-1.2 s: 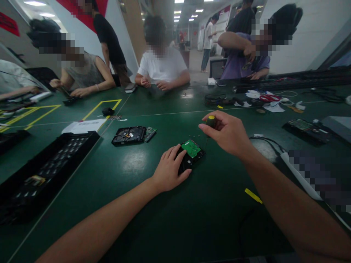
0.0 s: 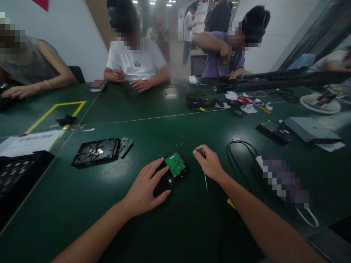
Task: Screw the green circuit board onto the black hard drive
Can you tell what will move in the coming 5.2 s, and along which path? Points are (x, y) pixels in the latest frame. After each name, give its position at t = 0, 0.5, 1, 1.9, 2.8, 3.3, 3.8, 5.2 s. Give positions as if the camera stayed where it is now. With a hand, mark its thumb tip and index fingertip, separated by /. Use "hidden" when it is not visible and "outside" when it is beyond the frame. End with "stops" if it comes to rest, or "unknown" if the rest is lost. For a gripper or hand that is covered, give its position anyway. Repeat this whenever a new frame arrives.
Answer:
black and yellow screwdriver: (204, 162) (206, 161) (207, 162) (206, 160) (208, 164) (208, 161) (207, 154) (201, 169)
black hard drive with green circuit board: (172, 172) (174, 171) (175, 172) (172, 174) (173, 174) (174, 176) (180, 180) (180, 181)
left hand: (167, 190)/(170, 167) (169, 188)/(170, 161) (171, 190)/(171, 163) (159, 181)/(158, 165) (163, 179)/(161, 164) (171, 187)/(166, 163) (179, 196)/(179, 170) (181, 198)/(183, 174)
right hand: (195, 151)/(195, 153) (199, 150)/(197, 151) (201, 149)/(199, 151) (201, 147)/(199, 149) (204, 150)/(201, 151) (208, 146)/(204, 144) (206, 152)/(213, 133) (194, 172)/(200, 148)

